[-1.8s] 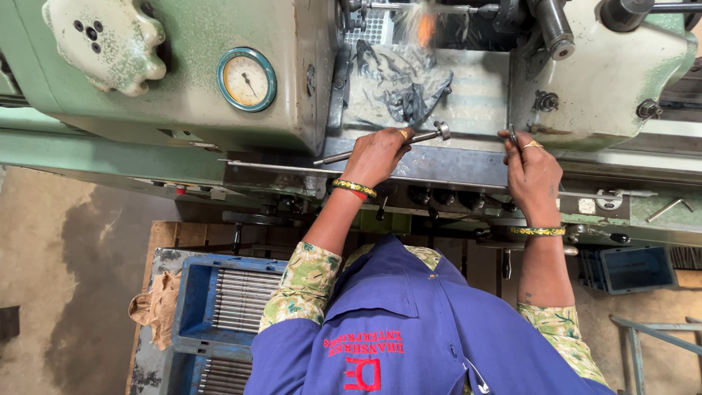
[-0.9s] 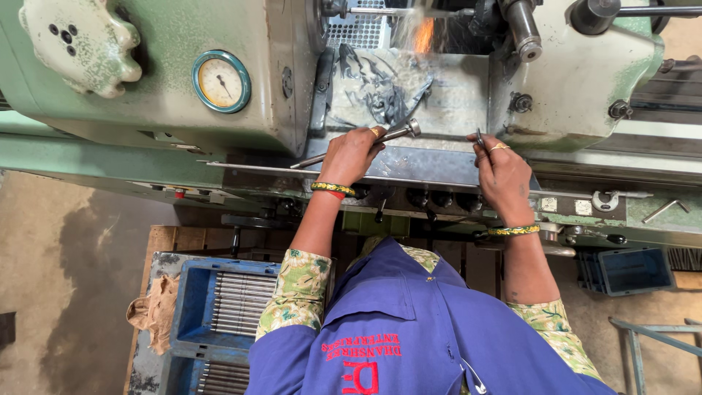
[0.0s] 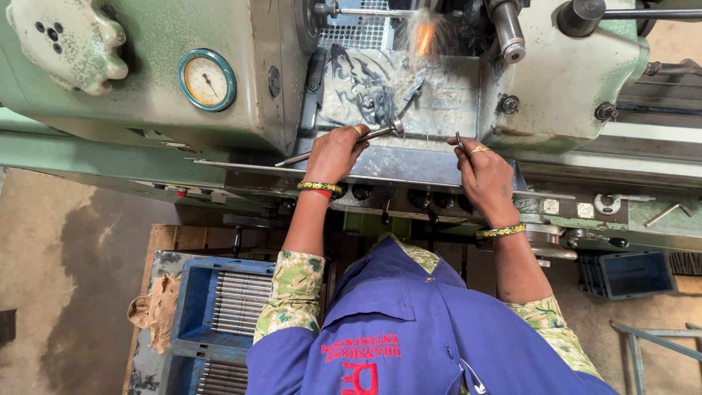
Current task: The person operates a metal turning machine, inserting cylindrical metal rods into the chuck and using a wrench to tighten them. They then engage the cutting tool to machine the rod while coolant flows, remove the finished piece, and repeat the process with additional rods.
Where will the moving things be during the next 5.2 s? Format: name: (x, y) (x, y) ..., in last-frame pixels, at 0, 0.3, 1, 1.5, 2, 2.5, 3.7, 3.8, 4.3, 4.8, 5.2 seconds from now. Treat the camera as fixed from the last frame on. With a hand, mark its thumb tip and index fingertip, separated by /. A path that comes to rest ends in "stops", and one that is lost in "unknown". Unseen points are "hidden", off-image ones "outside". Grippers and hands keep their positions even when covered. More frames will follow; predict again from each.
steel rod: (338, 146) (339, 149) (343, 148) (343, 149) (349, 149) (349, 149) (355, 153) (357, 153) (356, 154) (347, 153) (336, 155)
round steel driving collar: (397, 127) (398, 131) (402, 130) (402, 132) (409, 134) (409, 135) (415, 141) (416, 142) (416, 142) (407, 140) (397, 141)
small metal key wrench: (460, 142) (460, 143) (466, 141) (464, 142) (471, 141) (473, 141) (483, 143) (485, 143) (485, 143) (474, 145) (463, 149)
left hand: (368, 144)/(366, 133) (369, 147)/(367, 136) (372, 148)/(371, 136) (372, 149)/(371, 137) (377, 150)/(376, 139) (379, 150)/(379, 138) (383, 154)/(383, 144) (384, 155)/(384, 144) (383, 155)/(383, 144) (374, 154)/(376, 143) (366, 154)/(366, 143)
right hand: (459, 149)/(452, 141) (459, 151)/(453, 143) (464, 148)/(458, 140) (463, 148)/(457, 140) (469, 148)/(463, 139) (472, 146)/(465, 136) (480, 148)/(475, 139) (481, 147)/(476, 139) (482, 147)/(477, 139) (473, 151)/(467, 142) (462, 152)/(459, 144)

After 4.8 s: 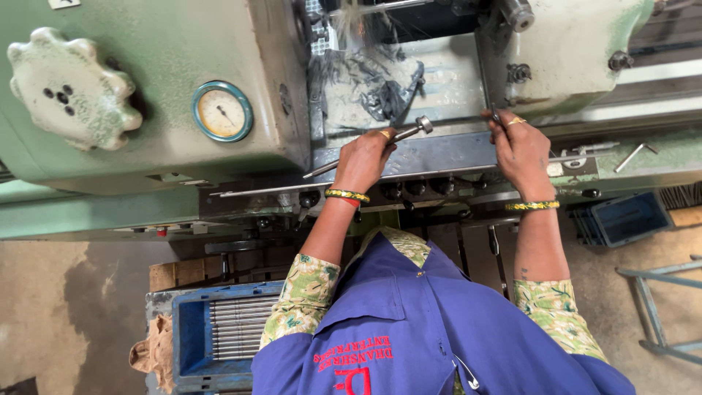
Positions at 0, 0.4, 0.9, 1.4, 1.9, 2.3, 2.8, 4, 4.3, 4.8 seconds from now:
steel rod: (366, 150) (356, 154) (353, 156) (351, 154) (346, 154) (333, 130) (277, 293) (339, 274) (413, 227) hidden
round steel driving collar: (424, 125) (415, 128) (411, 129) (408, 128) (404, 126) (376, 86) (238, 280) (293, 245) hidden hidden
small metal key wrench: (495, 116) (484, 122) (481, 122) (477, 120) (477, 121) (474, 159) (344, 200) (362, 192) (368, 189) (304, 355)
left hand: (394, 145)/(393, 135) (386, 147)/(383, 136) (382, 150)/(379, 138) (380, 148)/(376, 136) (374, 147)/(369, 137) (347, 122)/(345, 116) (247, 284)/(259, 278) (334, 267)/(332, 257) (415, 241)/(411, 230) (471, 225)/(469, 211)
right hand: (495, 122)/(486, 114) (484, 126)/(478, 118) (481, 128)/(479, 120) (476, 128)/(472, 119) (476, 129)/(470, 120) (465, 159)/(456, 147) (343, 210)/(338, 209) (297, 208)/(289, 207) (371, 198)/(368, 200) (344, 382)/(322, 366)

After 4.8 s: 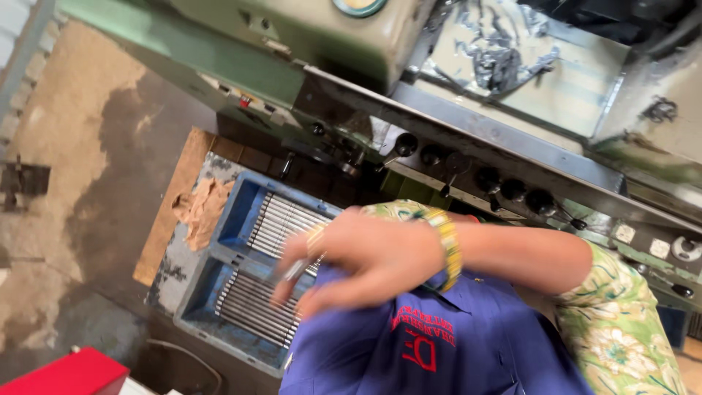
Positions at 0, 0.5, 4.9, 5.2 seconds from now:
steel rod: outside outside (527, 8) (372, 42)
round steel driving collar: hidden hidden outside (392, 43)
small metal key wrench: (298, 267) (284, 314) hidden outside
left hand: (482, 240)/(487, 227) (506, 227)/(510, 215) outside (370, 55)/(376, 50)
right hand: (323, 307)/(309, 284) (302, 349)/(280, 332) unknown

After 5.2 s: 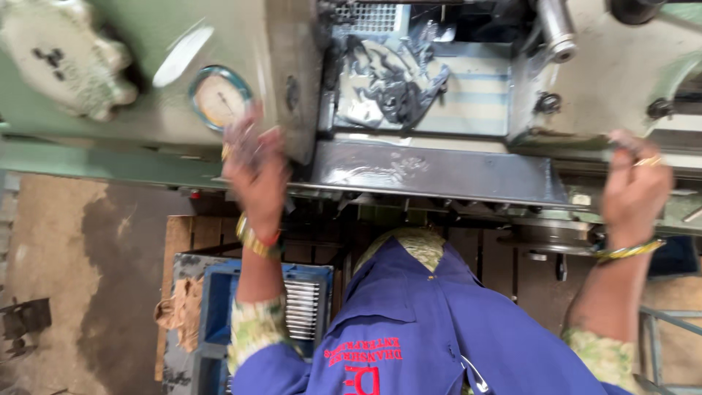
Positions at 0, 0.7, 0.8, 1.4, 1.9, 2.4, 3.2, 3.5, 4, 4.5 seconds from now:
steel rod: (250, 148) (262, 203) (277, 203) (302, 233) (396, 253) (338, 289) (277, 306) (265, 287) (257, 295) (269, 283)
round steel driving collar: (309, 96) (219, 195) (234, 193) (294, 223) (371, 226) (332, 271) (239, 279) (213, 246) (309, 269) (300, 291)
small metal key wrench: (621, 145) (574, 152) (573, 151) (496, 195) (405, 219) (353, 242) (257, 266) (237, 235) (331, 264) (320, 284)
left hand: (273, 136)/(279, 128) (256, 180)/(265, 180) (273, 182)/(282, 180) (312, 223)/(295, 220) (387, 224)/(384, 217) (348, 255)/(328, 256) (229, 283)/(257, 278) (235, 278)/(248, 264) (196, 301)/(217, 290) (261, 266)/(244, 268)
right hand: (627, 149)/(618, 138) (575, 156)/(564, 158) (574, 153)/(563, 155) (506, 196)/(499, 195) (423, 208)/(415, 226) (362, 231)/(362, 248) (257, 272)/(256, 254) (235, 247)/(233, 237) (325, 265)/(324, 257) (315, 286)/(312, 279)

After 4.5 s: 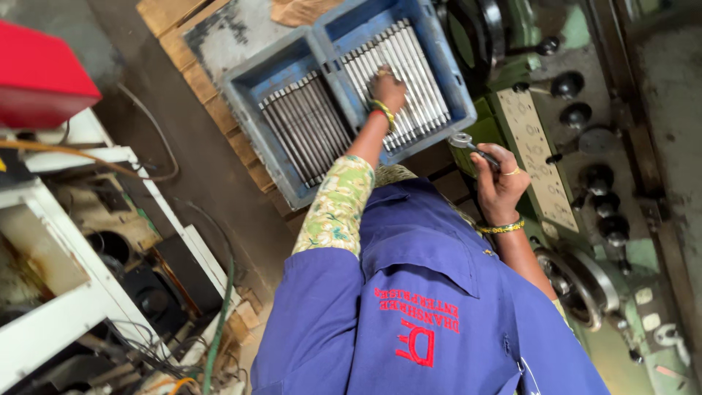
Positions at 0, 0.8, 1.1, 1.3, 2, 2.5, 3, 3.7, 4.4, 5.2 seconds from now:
steel rod: hidden (296, 130) (318, 123) (370, 129) (501, 173) (541, 182) (550, 188) (593, 245) outside (654, 65)
round steel driving collar: (461, 140) (444, 132) (451, 123) (461, 102) (552, 111) (586, 157) (574, 180) (622, 268) outside outside
small metal key wrench: (486, 158) (475, 146) (483, 139) (497, 121) (580, 142) (620, 186) (589, 184) (613, 275) outside outside
left hand: (404, 69)/(389, 51) (302, 83)/(293, 68) (311, 91)/(303, 74) (377, 64)/(380, 44) (544, 123)/(568, 100) (568, 160)/(593, 144) (562, 186)/(592, 171) (572, 257)/(572, 240) outside (629, 80)/(673, 44)
right hand: (479, 154)/(487, 147) (465, 145)/(475, 137) (472, 138)/(482, 130) (486, 123)/(500, 112) (571, 144)/(586, 133) (631, 204)/(615, 172) (610, 192)/(563, 204) (624, 280)/(602, 278) outside outside

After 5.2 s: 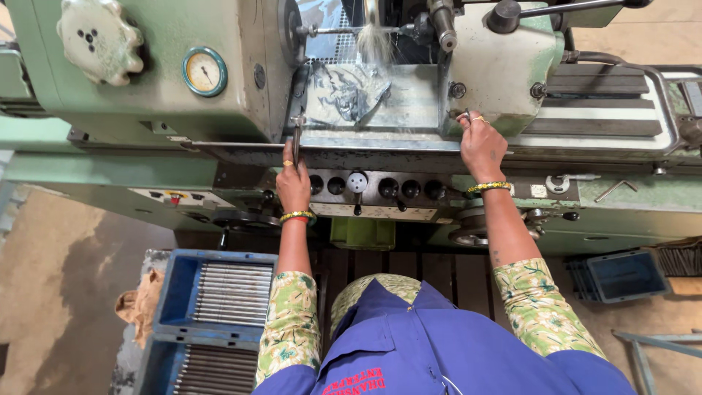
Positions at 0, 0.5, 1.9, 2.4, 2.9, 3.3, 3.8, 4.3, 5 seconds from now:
steel rod: (296, 148) (303, 152) (332, 167) (339, 168) (340, 168) (341, 169) (339, 169) (335, 170) (330, 169)
round steel driving collar: (297, 122) (306, 126) (349, 143) (356, 146) (357, 147) (359, 147) (355, 147) (350, 147) (344, 145)
small metal key wrench: (468, 116) (481, 119) (490, 121) (497, 119) (500, 120) (499, 120) (495, 121) (489, 119) (482, 120)
left hand: (301, 160)/(286, 139) (307, 169)/(295, 144) (331, 178)/(325, 152) (333, 181)/(328, 150) (334, 181)/(331, 151) (336, 181)/(331, 151) (333, 181)/(328, 151) (331, 180)/(324, 151) (328, 178)/(318, 149)
right hand: (465, 118)/(464, 120) (476, 120)/(473, 122) (488, 125)/(489, 125) (493, 125)/(496, 125) (495, 124)/(497, 125) (495, 125)/(497, 125) (491, 124)/(494, 125) (484, 123)/(487, 123) (477, 122)/(477, 123)

